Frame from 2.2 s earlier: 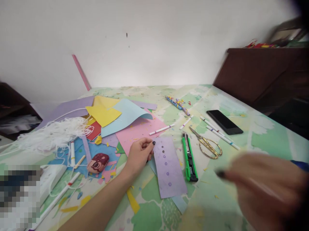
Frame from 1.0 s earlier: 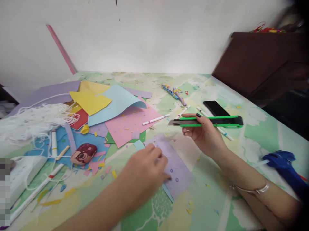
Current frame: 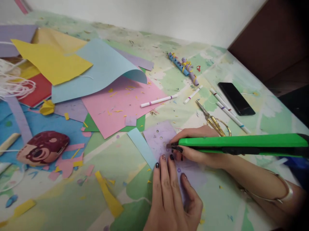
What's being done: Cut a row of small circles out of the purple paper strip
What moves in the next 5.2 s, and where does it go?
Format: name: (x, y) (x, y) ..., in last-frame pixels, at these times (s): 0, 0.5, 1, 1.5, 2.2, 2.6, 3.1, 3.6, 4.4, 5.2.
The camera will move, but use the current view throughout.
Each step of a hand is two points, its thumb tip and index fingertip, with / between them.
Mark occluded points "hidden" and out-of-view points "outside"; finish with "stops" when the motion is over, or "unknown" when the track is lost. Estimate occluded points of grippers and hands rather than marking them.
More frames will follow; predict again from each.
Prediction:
green utility knife: (239, 144) (235, 146) (234, 147) (236, 161) (237, 153) (239, 158) (240, 157) (245, 160) (242, 159) (242, 158)
left hand: (180, 185)/(184, 184) (180, 185)/(183, 183) (180, 185)/(182, 182) (181, 185)/(181, 184) (182, 184)/(182, 184) (181, 184)/(182, 183) (183, 185)/(184, 183) (180, 195)/(181, 177) (178, 192)/(181, 176) (180, 193)/(182, 177)

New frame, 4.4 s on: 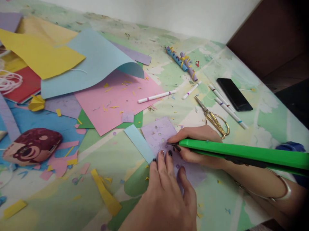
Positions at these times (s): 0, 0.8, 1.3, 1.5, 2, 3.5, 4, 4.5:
green utility knife: (241, 153) (242, 152) (240, 150) (240, 151) (239, 150) (241, 162) (238, 156) (240, 161)

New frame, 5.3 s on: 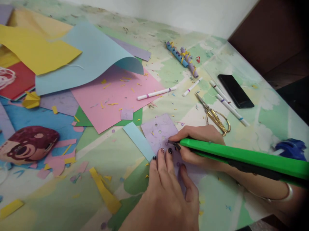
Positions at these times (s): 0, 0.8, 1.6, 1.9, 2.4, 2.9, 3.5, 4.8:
green utility knife: (241, 158) (243, 160) (262, 140) (265, 141) (270, 137) (254, 138) (251, 131) (254, 142)
purple paper strip with circles: (176, 158) (176, 158) (179, 154) (175, 152) (174, 149) (177, 156) (182, 160) (181, 164)
light blue paper strip: (146, 152) (146, 152) (146, 152) (146, 152) (146, 152) (160, 167) (163, 172) (171, 182)
left hand: (183, 187)/(181, 171) (182, 187)/(182, 170) (190, 194)/(188, 171) (187, 209)/(184, 196) (201, 187)/(201, 169) (159, 159)/(142, 138) (155, 134)/(158, 117) (161, 171)/(168, 142)
right hand: (183, 144)/(172, 143) (182, 144)/(171, 143) (198, 125)/(193, 117) (196, 127)/(192, 119) (197, 124)/(193, 118) (187, 127)/(179, 126) (185, 131)/(178, 125) (188, 160)/(179, 154)

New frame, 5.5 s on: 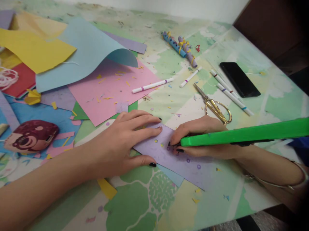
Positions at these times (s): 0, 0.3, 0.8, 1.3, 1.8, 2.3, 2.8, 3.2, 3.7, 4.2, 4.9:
green utility knife: (241, 136) (242, 137) (247, 142) (243, 148) (242, 149) (242, 155) (246, 157) (250, 151) (246, 159) (252, 161) (249, 162)
light blue paper strip: (167, 172) (167, 172) (167, 172) (170, 173) (169, 172) (169, 172) (169, 172) (173, 173) (172, 172) (111, 134) (112, 134)
left hand: (154, 158)/(162, 133) (154, 158)/(163, 134) (155, 160)/(163, 135) (156, 159)/(160, 135) (157, 160)/(160, 135) (157, 159)/(160, 136) (157, 158)/(160, 137) (161, 161)/(160, 140) (160, 159)/(159, 140) (167, 165)/(157, 146) (169, 165)/(159, 148)
right hand: (180, 152)/(172, 147) (180, 149)/(173, 148) (180, 149)/(174, 149) (181, 148)/(176, 147) (182, 148)/(176, 147) (184, 147)/(176, 148) (185, 147)/(177, 149) (184, 148)/(177, 148) (185, 149)/(179, 149) stops

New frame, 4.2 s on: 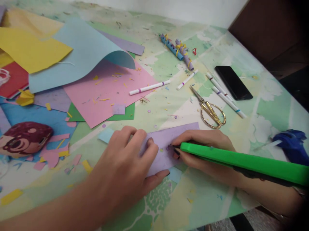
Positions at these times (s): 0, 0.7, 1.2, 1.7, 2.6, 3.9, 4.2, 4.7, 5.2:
green utility knife: (242, 162) (240, 164) (244, 152) (243, 157) (244, 147) (245, 161) (238, 158) (239, 150) (246, 152)
light blue paper strip: (107, 137) (109, 137) (109, 145) (108, 144) (109, 148) (110, 152) (110, 151) (110, 161) (109, 181)
left hand: (163, 166)/(154, 148) (166, 167)/(155, 150) (160, 181)/(162, 154) (155, 175)/(161, 155) (165, 179)/(165, 152) (173, 184)/(162, 158) (170, 182)/(163, 156) (175, 180)/(166, 166) (180, 187)/(174, 159)
right hand: (181, 150)/(175, 151) (182, 150)/(177, 150) (181, 150)/(175, 149) (183, 149)/(178, 149) (181, 148)/(176, 144) (182, 148)/(176, 147) stops

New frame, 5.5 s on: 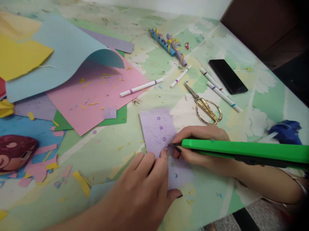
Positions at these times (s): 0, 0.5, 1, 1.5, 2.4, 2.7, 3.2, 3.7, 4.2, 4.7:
green utility knife: (241, 150) (244, 161) (247, 167) (244, 149) (245, 157) (244, 160) (247, 160) (244, 172) (246, 163) (241, 163)
left hand: (176, 187)/(171, 160) (158, 184)/(168, 165) (157, 177)/(161, 166) (180, 186)/(172, 157) (175, 182)/(172, 158) (172, 180)/(171, 161) (178, 185)/(172, 156) (179, 176)/(174, 160) (160, 175)/(163, 177) (161, 178)/(168, 171)

